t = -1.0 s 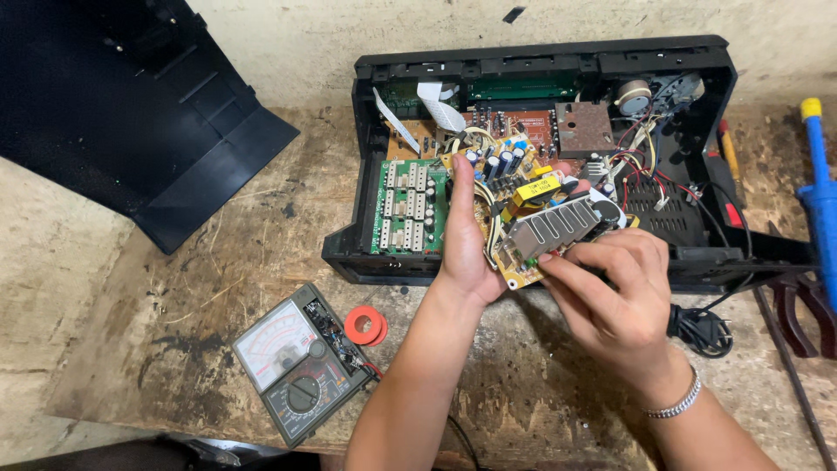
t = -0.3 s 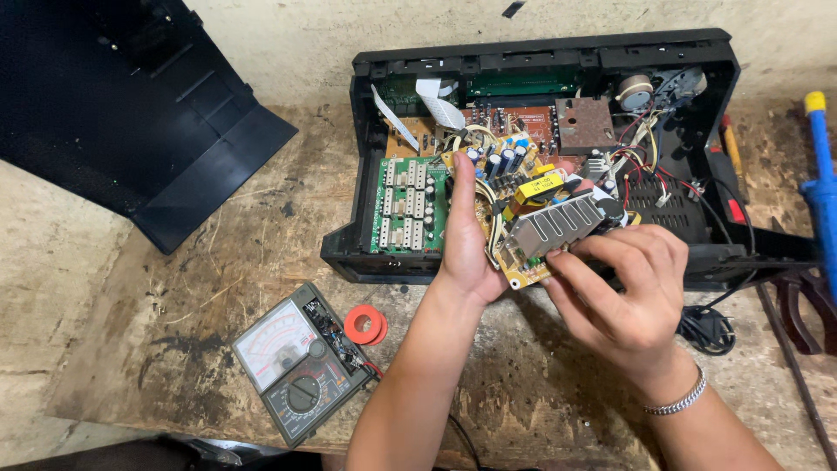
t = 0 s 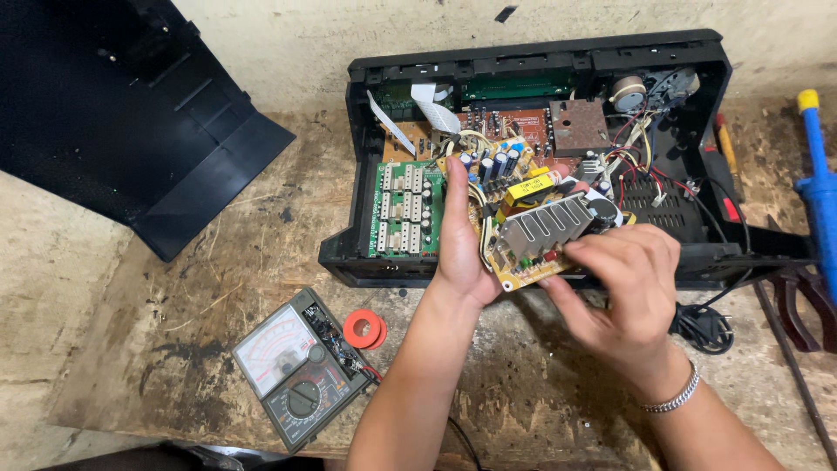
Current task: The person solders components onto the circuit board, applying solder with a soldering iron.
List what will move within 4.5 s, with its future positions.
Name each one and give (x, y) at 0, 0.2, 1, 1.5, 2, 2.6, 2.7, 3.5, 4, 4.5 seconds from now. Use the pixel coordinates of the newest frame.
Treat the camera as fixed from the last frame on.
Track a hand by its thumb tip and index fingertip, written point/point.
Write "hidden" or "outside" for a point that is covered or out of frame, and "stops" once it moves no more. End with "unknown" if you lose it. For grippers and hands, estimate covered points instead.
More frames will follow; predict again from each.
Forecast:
power supply circuit board with metal heatsink: (536, 213) (533, 212) (531, 212) (532, 212) (531, 212) (531, 212) (533, 213) (533, 211) (543, 223) (574, 223)
left hand: (454, 160)/(562, 170) (451, 158)/(562, 171) (449, 161)/(561, 169) (449, 160)/(558, 171) (450, 160)/(559, 172) (449, 160)/(551, 165) (451, 161)/(552, 164) (457, 157)/(522, 153) (453, 160)/(558, 168) (503, 157)/(528, 159)
right hand: (547, 274)/(572, 251) (543, 275)/(567, 252) (541, 271)/(557, 250) (541, 270)/(541, 252) (544, 272)/(556, 248) (564, 261)/(536, 254) (565, 260)/(538, 256) (546, 259)/(539, 261) (551, 271)/(543, 268) (578, 283)/(576, 268)

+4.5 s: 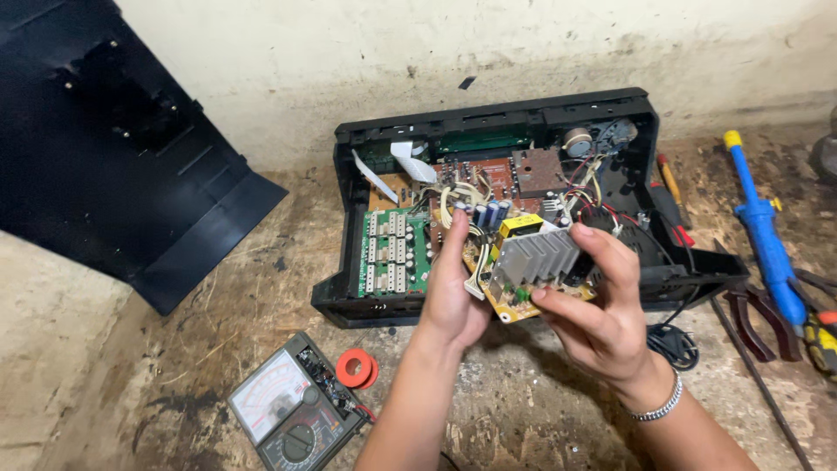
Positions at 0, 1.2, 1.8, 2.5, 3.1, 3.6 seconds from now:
power supply circuit board with metal heatsink: (534, 258) (585, 267) (577, 268) (584, 277) (510, 275) (505, 280)
left hand: (467, 206)/(494, 205) (541, 314)/(553, 274) (536, 305)/(554, 283) (548, 295)/(557, 271) (458, 222)/(458, 211) (464, 218)/(485, 217)
right hand: (541, 310)/(537, 296) (608, 313)/(672, 259) (606, 306)/(647, 235) (611, 292)/(637, 237) (726, 239)/(742, 209) (689, 282)/(691, 251)

